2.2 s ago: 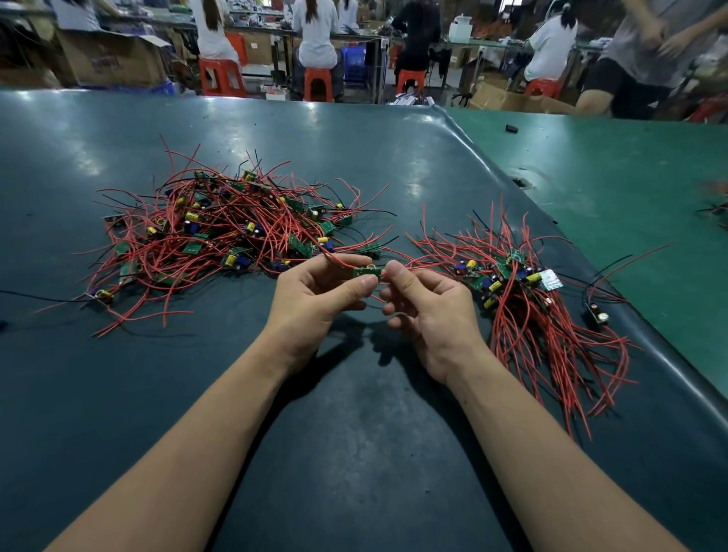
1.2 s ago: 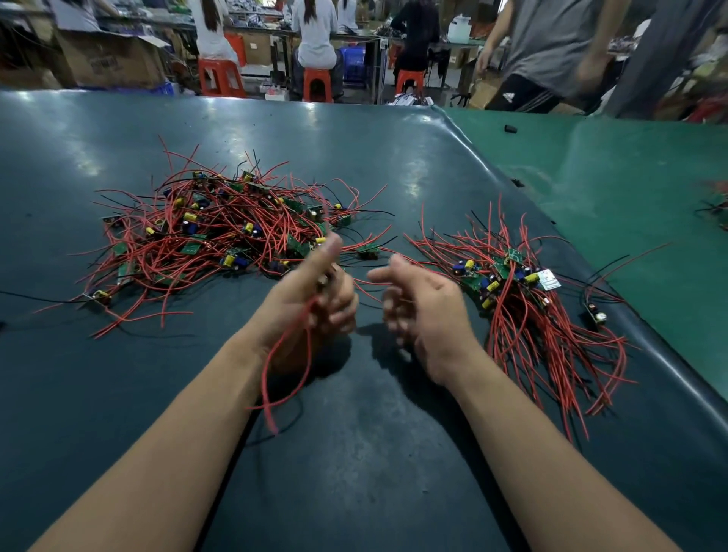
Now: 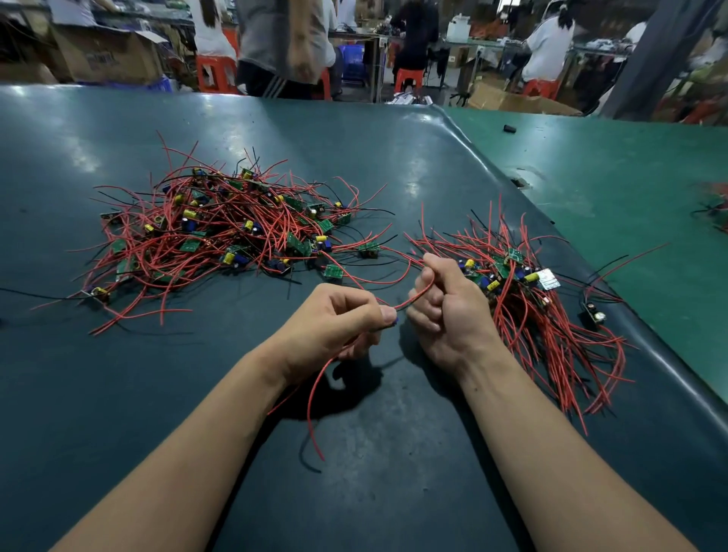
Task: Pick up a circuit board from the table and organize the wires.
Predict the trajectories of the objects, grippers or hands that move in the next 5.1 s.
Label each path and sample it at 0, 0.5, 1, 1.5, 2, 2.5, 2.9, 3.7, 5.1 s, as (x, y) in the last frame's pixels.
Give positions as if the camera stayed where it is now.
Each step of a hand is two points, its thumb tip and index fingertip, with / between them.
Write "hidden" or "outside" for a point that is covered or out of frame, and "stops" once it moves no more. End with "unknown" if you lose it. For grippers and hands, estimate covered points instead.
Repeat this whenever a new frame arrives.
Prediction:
small green circuit board with red and black wires: (378, 315) (372, 321) (372, 301) (379, 317) (379, 305) (378, 317) (370, 300) (373, 301) (334, 246)
left hand: (394, 310)/(377, 339) (388, 319)/(367, 343) (387, 289)/(371, 315) (391, 311)/(378, 333) (387, 297)/(381, 320) (392, 310)/(377, 334) (381, 292)/(376, 314) (379, 293)/(375, 318) (347, 260)/(333, 237)
right hand: (423, 253)/(424, 274) (437, 245)/(431, 263) (439, 236)/(393, 263) (443, 244)/(429, 254) (435, 236)/(406, 256) (433, 249)/(423, 257) (432, 236)/(419, 260) (391, 274)/(379, 276) (387, 259)/(366, 286)

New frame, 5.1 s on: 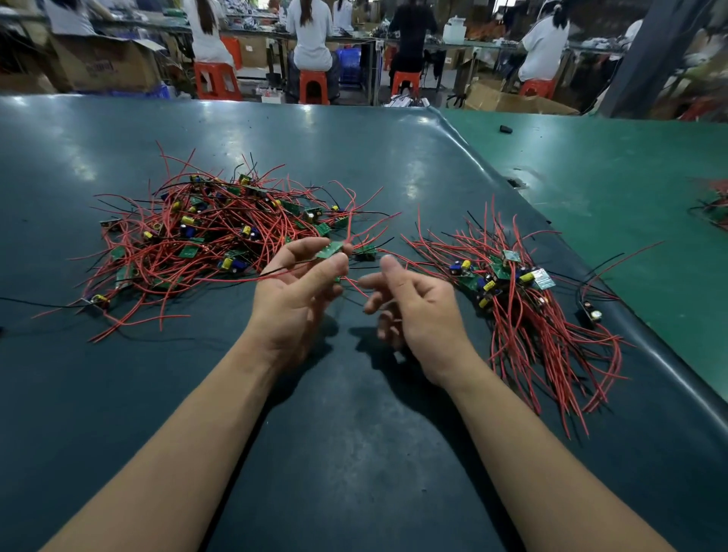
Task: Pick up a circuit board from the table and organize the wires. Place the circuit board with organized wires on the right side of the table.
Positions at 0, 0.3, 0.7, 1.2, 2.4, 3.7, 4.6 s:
small green circuit board with red and black wires: (330, 250) (371, 281) (379, 286) (366, 282) (365, 285) hidden hidden
left hand: (342, 264)/(328, 241) (386, 305)/(379, 273) (389, 305)/(384, 283) (376, 303)/(370, 278) (373, 306)/(370, 283) (460, 241)/(447, 266) (323, 282)/(329, 260)
right hand: (383, 261)/(362, 289) (383, 267)/(378, 272) (430, 246)/(420, 253) (446, 250)/(433, 243) (461, 246)/(447, 272) (401, 285)/(396, 274) (432, 270)/(429, 269)

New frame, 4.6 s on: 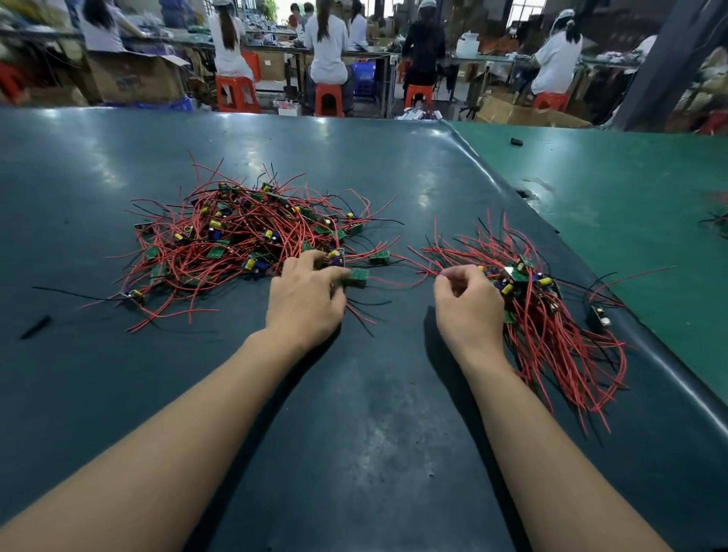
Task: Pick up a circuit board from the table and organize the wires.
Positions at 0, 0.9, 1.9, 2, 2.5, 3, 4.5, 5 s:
small green circuit board with red and black wires: (356, 277) (373, 276) (365, 274) (366, 267) (383, 277) (391, 277) (395, 202) (421, 214)
left hand: (339, 284)/(345, 264) (364, 284)/(369, 269) (373, 282)/(372, 250) (378, 276)/(369, 245) (385, 293)/(378, 272) (377, 281)/(374, 265) (346, 284)/(337, 269) (352, 277)/(345, 260)
right hand: (443, 274)/(440, 274) (390, 275)/(385, 293) (404, 308)/(373, 267) (402, 286)/(391, 262) (391, 279)/(392, 276) (401, 275)/(402, 270) (400, 193)/(404, 201) (427, 209)/(426, 209)

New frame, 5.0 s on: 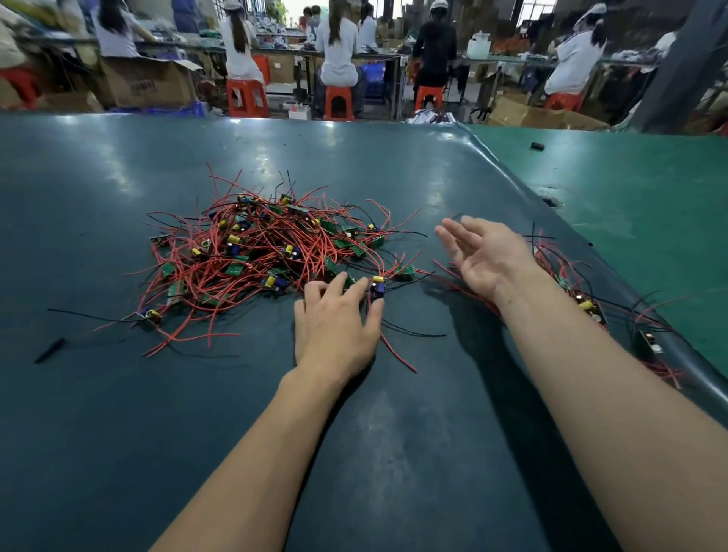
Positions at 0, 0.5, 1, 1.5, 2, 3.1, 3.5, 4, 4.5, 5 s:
small green circuit board with red and black wires: (455, 232) (473, 240) stops
small circuit board with yellow capacitor and red wires: (378, 286) (368, 301) (336, 292) (412, 298) (412, 292) (398, 296) (402, 299) (404, 295) (405, 300) (370, 268)
left hand: (377, 296)/(369, 276) (373, 308)/(373, 287) (344, 292)/(340, 265) (411, 296)/(414, 301) (403, 289)/(400, 304) (392, 290)/(384, 314) (400, 293)/(385, 316) (396, 288)/(388, 314) (403, 296)/(388, 320) (367, 264)/(360, 283)
right hand: (457, 223)/(455, 223) (369, 296)/(389, 300) (408, 296)/(419, 283) (414, 277)/(422, 295) (409, 281)/(407, 282) (475, 259)/(479, 265) (489, 259)/(498, 278) (474, 250)/(457, 269) (462, 260)/(457, 272) (404, 299)/(402, 253)

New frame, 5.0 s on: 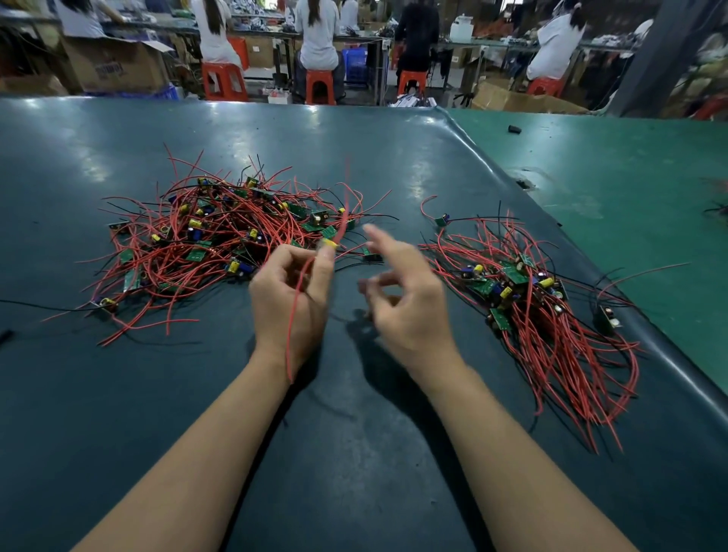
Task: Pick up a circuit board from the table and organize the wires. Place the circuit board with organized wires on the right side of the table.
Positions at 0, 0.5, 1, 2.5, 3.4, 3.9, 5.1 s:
small circuit board with yellow capacitor and red wires: (326, 247) (363, 263) (376, 271) (359, 275) (372, 289) (361, 277) hidden
left hand: (329, 245)/(323, 265) (373, 266)/(384, 275) (367, 268)/(369, 278) (358, 257)/(352, 290) (370, 270)/(358, 301) (358, 260)/(353, 290) (307, 235)/(320, 272)
right hand: (368, 281)/(364, 233) (378, 253)/(363, 244) (383, 244)/(352, 252) (437, 239)/(428, 238) (473, 238)/(458, 238) (377, 258)/(372, 260) (486, 263)/(472, 262)

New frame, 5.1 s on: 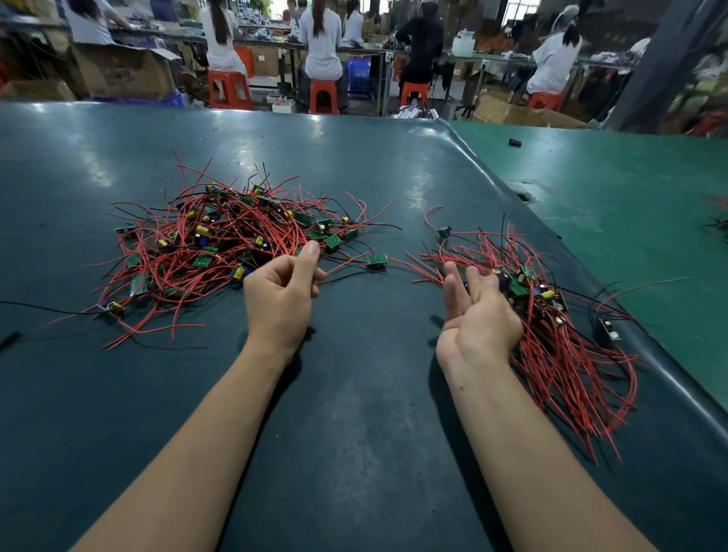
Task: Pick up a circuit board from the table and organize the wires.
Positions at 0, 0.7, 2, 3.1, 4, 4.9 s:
small circuit board with blue and yellow parts and red wires: hidden (298, 269) (362, 281) (351, 274) (364, 284) (394, 236)
left hand: (313, 243)/(324, 280) (291, 249)/(282, 240) (373, 297)/(361, 274) (363, 286)/(352, 272) (371, 298)/(363, 286) (369, 280)/(358, 284)
right hand: (488, 274)/(474, 273) (423, 268)/(401, 279) (388, 266)/(382, 287) (397, 256)/(387, 266) (452, 254)/(452, 240) (411, 250)/(402, 240)

